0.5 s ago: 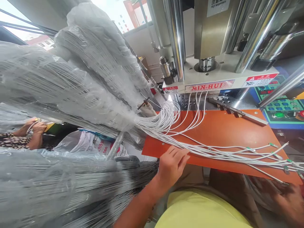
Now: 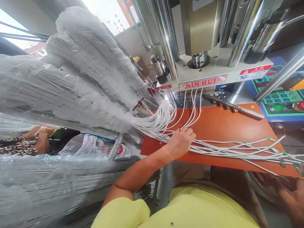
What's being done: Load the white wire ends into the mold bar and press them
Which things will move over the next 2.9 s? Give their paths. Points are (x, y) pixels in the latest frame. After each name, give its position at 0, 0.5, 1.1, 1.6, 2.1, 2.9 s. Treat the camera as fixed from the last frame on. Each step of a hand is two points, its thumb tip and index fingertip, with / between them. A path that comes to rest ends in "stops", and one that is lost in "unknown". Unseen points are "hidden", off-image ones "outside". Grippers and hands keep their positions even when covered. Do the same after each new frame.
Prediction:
long metal mold bar: (234, 107) (234, 107) (234, 107) (234, 107) (229, 106) (224, 105)
bunch of white wires with green ends: (228, 147) (218, 137) (214, 132) (225, 141) (228, 128) (211, 127)
left hand: (189, 140)/(192, 138) (186, 129)/(189, 129) (182, 141)/(186, 139) (254, 153)/(246, 123) (248, 123)/(245, 124) (226, 106)/(223, 109)

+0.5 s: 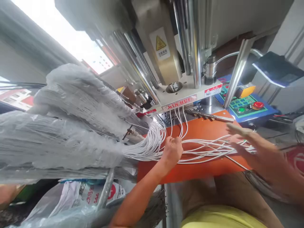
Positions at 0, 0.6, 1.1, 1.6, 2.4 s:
bunch of white wires with green ends: (207, 146) (201, 143) (212, 149) (209, 136) (198, 139)
left hand: (178, 145)/(181, 145) (177, 159)/(181, 156) (233, 154)/(220, 129) (221, 129)/(221, 130) (203, 118)/(202, 120)
right hand: (221, 144)/(218, 126) (231, 123)/(224, 127) (225, 130)/(222, 133) unknown

